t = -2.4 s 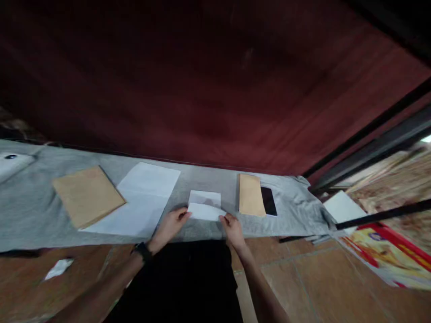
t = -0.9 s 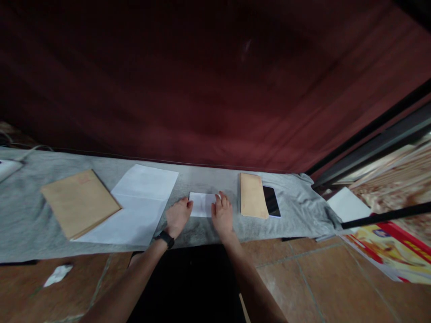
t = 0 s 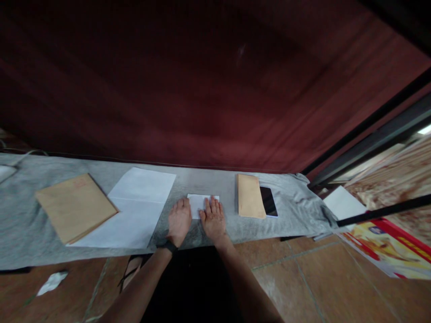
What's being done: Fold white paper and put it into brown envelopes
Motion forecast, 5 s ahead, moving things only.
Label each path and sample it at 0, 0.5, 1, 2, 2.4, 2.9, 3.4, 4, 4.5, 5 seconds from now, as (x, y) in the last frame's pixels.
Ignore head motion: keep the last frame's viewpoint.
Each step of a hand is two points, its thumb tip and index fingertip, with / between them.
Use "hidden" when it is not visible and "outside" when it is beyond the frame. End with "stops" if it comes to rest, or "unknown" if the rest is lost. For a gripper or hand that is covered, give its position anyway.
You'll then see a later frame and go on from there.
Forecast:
left hand: (190, 207)/(189, 203) (200, 211)/(198, 198) (198, 211)/(193, 197) (207, 216)/(205, 202) (203, 211)/(200, 198) (189, 214)/(186, 202) (192, 209)/(194, 205) (194, 212)/(194, 207) (182, 203)/(182, 191) (207, 216)/(206, 204)
right hand: (202, 212)/(207, 199) (205, 212)/(207, 200) (208, 210)/(212, 198) (213, 215)/(215, 202) (212, 213)/(215, 202) (212, 214)/(215, 202) (206, 219)/(209, 204) (216, 205)/(212, 201) (211, 215)/(210, 217) (214, 214)/(212, 214)

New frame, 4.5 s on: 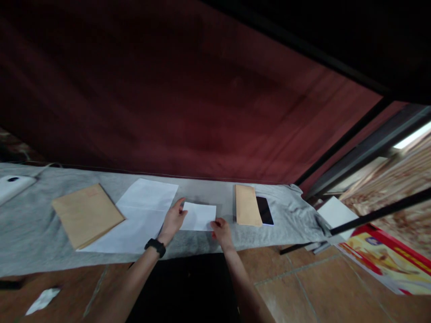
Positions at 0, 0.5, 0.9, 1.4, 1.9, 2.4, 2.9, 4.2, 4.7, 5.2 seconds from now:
left hand: (185, 210)/(185, 198) (207, 223)/(206, 212) (201, 226)/(205, 212) (194, 222)/(191, 209) (209, 230)/(209, 215) (204, 239)/(200, 218) (200, 238)/(198, 219) (212, 218)/(214, 206) (197, 218)/(195, 205) (196, 221)/(194, 208)
right hand: (211, 221)/(210, 223) (214, 221)/(212, 221) (201, 220)/(201, 210) (208, 221)/(210, 209) (212, 223)/(212, 211) (211, 222)/(213, 210) (203, 231)/(202, 218) (209, 236)/(211, 223) stops

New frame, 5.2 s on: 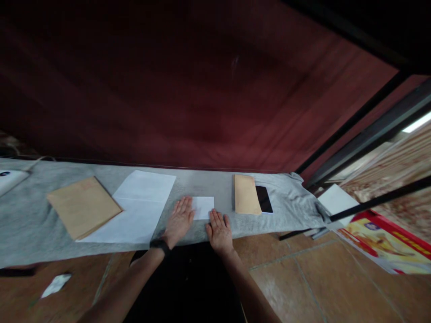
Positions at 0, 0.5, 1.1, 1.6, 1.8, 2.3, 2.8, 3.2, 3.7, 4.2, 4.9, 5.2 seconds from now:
left hand: (194, 212)/(192, 199) (215, 209)/(215, 199) (210, 223)/(213, 209) (197, 230)/(196, 214) (195, 229)/(197, 214) (194, 227)/(189, 212) (198, 217)/(194, 204) (188, 210)/(185, 200) (186, 208)/(186, 199) (188, 203)/(187, 200) (193, 215)/(195, 208) (187, 209)/(187, 201)
right hand: (208, 226)/(210, 213) (208, 226)/(210, 214) (207, 226)/(210, 213) (205, 221)/(206, 209) (196, 215)/(197, 205) (205, 211)/(209, 199) (208, 211)/(212, 200) unknown

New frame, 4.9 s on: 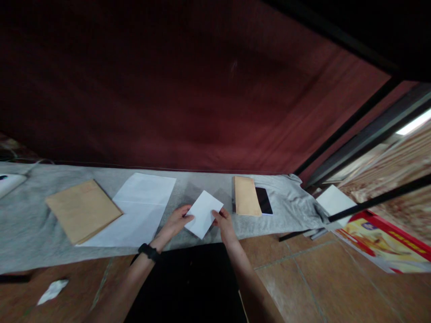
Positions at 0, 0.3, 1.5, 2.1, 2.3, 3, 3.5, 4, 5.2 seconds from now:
left hand: (195, 217)/(196, 210) (189, 212)/(188, 203) (200, 224)/(203, 210) (194, 221)/(190, 206) (193, 220)/(189, 206) (201, 236)/(197, 219) (202, 236)/(199, 221) (194, 230)/(202, 221) (184, 219)/(183, 216)
right hand: (213, 212)/(212, 209) (213, 214)/(214, 215) (203, 216)/(202, 208) (208, 219)/(211, 207) (212, 220)/(214, 208) (212, 220)/(215, 208) (212, 220)/(215, 208) (214, 220)/(217, 209) (213, 221)/(209, 222)

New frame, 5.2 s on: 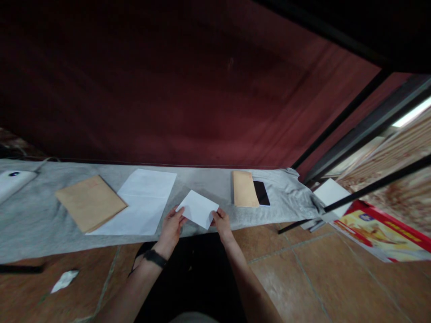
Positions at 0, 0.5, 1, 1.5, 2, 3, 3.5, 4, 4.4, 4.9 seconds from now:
left hand: (184, 209)/(183, 207) (182, 211)/(184, 205) (208, 211)/(209, 201) (200, 209)/(197, 198) (195, 210)/(194, 199) (198, 218)/(196, 205) (200, 226)/(196, 210) (199, 224)/(198, 211) (218, 215)/(217, 204) (217, 211)/(217, 202)
right hand: (213, 212)/(209, 212) (214, 205)/(212, 202) (214, 205)/(215, 198) (214, 205)/(216, 198) (201, 209)/(202, 200) (207, 211)/(211, 200) (213, 212)/(215, 201) (206, 232)/(208, 217) stops

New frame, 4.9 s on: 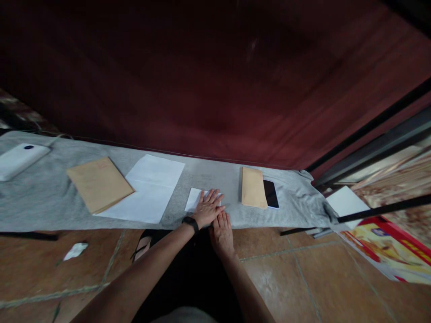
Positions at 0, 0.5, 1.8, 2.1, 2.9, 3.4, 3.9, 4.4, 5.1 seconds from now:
folded white paper: (203, 201) (205, 202) (205, 201) (205, 201) (204, 202) (204, 202) (213, 197) (205, 204) (208, 199)
left hand: (222, 207)/(223, 197) (202, 207)/(198, 192) (194, 208)/(191, 195) (206, 211)/(205, 197) (198, 211)/(191, 198) (198, 211)/(192, 198) (202, 202)/(200, 191) (196, 198)/(195, 198) (194, 206)/(193, 198)
right hand: (212, 227)/(214, 214) (211, 227)/(213, 211) (215, 204)/(219, 193) (215, 204)/(219, 194) (217, 204)/(221, 194) (221, 201)/(220, 198) (223, 197)/(220, 190) (216, 206)/(219, 195) (222, 201)/(222, 196)

